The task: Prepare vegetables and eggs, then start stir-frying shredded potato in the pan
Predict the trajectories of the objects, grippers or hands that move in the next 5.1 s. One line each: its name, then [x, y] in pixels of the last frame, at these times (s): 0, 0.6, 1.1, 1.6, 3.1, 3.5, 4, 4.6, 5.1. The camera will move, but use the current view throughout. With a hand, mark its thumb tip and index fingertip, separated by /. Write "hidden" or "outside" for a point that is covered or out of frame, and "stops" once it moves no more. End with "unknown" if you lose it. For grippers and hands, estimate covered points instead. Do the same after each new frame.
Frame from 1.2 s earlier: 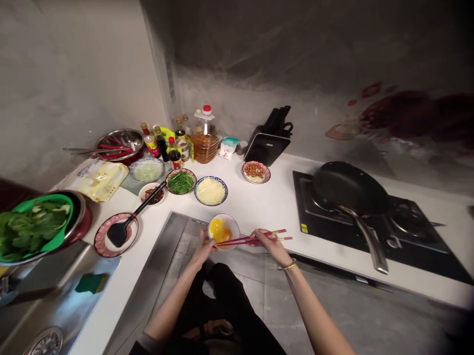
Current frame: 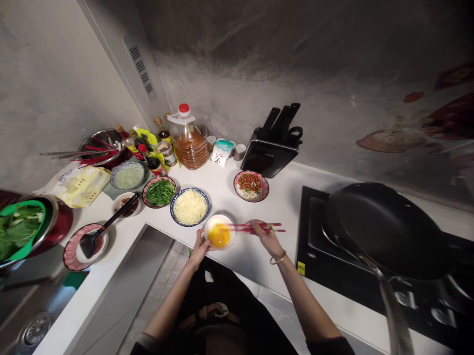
small white bowl of eggs: [220, 232] [220, 228] [221, 226] [221, 226] [224, 221] stops
white and teal salt bag: [222, 152] [222, 152] [222, 152] [222, 152] [218, 154] [213, 163] [217, 167] [217, 159] [205, 215]
left hand: [212, 240]/[207, 230] [214, 235]/[209, 225] [214, 233]/[210, 223] [215, 233]/[212, 223] [219, 162]/[219, 158] [208, 171]/[209, 168] [215, 167]/[215, 166] [213, 160]/[214, 162] [193, 216]/[197, 218]

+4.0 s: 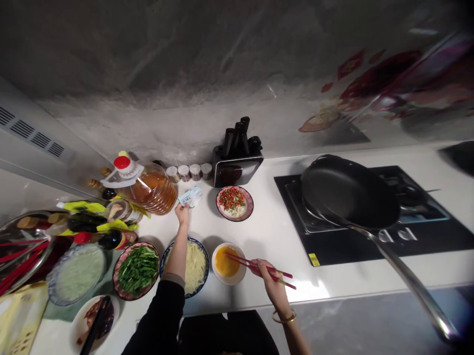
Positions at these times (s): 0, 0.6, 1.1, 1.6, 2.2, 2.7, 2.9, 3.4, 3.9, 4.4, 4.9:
pair of red chopsticks: [260, 268] [262, 269] [267, 270] [272, 273] [271, 268] [272, 268] [270, 269] [268, 268] [262, 266] [258, 258] [261, 261]
white and teal salt bag: [190, 198] [188, 194] [217, 290] [228, 291] [223, 288] [226, 293] [225, 298] [224, 285] [200, 235] [183, 198] [179, 189]
left hand: [189, 203]/[188, 201] [184, 200]/[186, 201] [198, 305]/[204, 304] [213, 301]/[215, 294] [212, 301]/[211, 298] [214, 304]/[215, 297] [213, 306]/[214, 300] [211, 293]/[213, 290] unknown
right hand: [257, 260]/[254, 262] [258, 260]/[254, 262] [265, 263]/[258, 265] [269, 266]/[261, 269] [269, 263]/[261, 266] [268, 262]/[261, 265] [266, 262]/[259, 265] [266, 262]/[259, 266] [257, 260]/[252, 262] [254, 251]/[250, 253] [256, 254]/[251, 258]

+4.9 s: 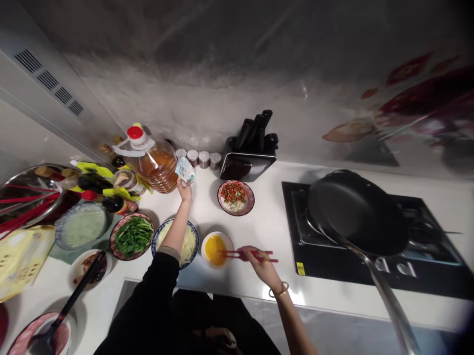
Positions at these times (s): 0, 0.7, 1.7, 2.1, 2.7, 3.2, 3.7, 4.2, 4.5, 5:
pair of red chopsticks: [249, 255] [246, 253] [248, 257] [248, 262] [247, 254] [245, 253] [240, 256] [253, 258] [260, 290] [249, 292]
left hand: [189, 180]/[184, 176] [198, 273]/[198, 270] [213, 267]/[205, 258] [213, 267]/[203, 255] unknown
right hand: [246, 248]/[240, 251] [241, 243]/[237, 246] [244, 247]/[239, 253] [244, 251]/[239, 253] [240, 248]/[235, 252] [240, 245]/[236, 249] [236, 244]/[234, 251] [248, 251]/[243, 253] [257, 288]/[250, 287] [245, 290]/[237, 285]

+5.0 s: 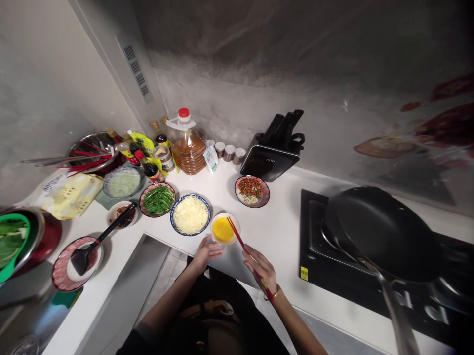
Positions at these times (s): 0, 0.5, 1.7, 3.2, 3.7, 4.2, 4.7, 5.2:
pair of red chopsticks: [249, 258] [230, 225] [224, 221] [220, 221] stops
black frying pan with steel handle: [383, 235] [383, 235] [383, 235] [459, 251] outside hidden outside [469, 321]
left hand: [215, 241]/[213, 236] [214, 233]/[213, 229] [207, 240]/[205, 233] outside outside unknown
right hand: [246, 260]/[239, 252] [228, 228]/[221, 221] [218, 235]/[217, 218] outside outside outside outside outside

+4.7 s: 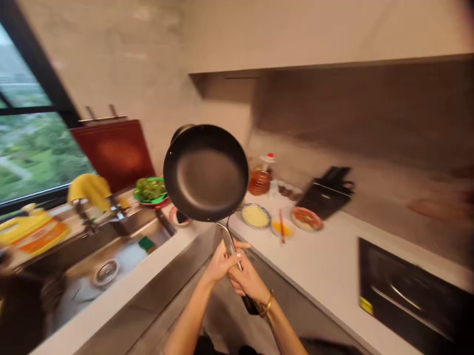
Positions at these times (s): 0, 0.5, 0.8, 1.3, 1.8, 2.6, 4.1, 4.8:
black frying pan with steel handle: [206, 174] outside outside outside outside outside hidden hidden
left hand: [241, 254]/[238, 247] outside outside outside outside outside/[443, 330] unknown
right hand: [225, 262]/[224, 249] outside outside outside unknown

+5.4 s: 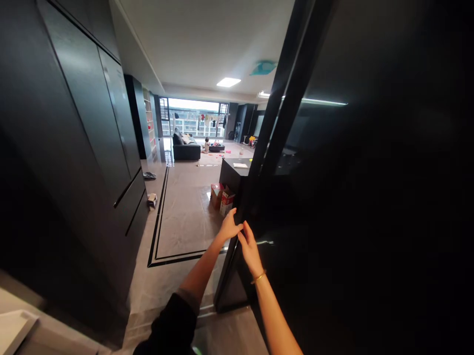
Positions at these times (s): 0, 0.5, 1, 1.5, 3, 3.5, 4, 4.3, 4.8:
black-framed sliding glass door: [326, 182] [290, 169] [241, 163] [186, 165] hidden hidden hidden hidden hidden
left hand: [242, 226]/[238, 210] [247, 221]/[238, 205] [209, 226]/[198, 205] [166, 231]/[146, 216] unknown
right hand: [240, 231]/[245, 220] [236, 225]/[248, 216] [204, 237]/[211, 220] [167, 241]/[168, 222] unknown

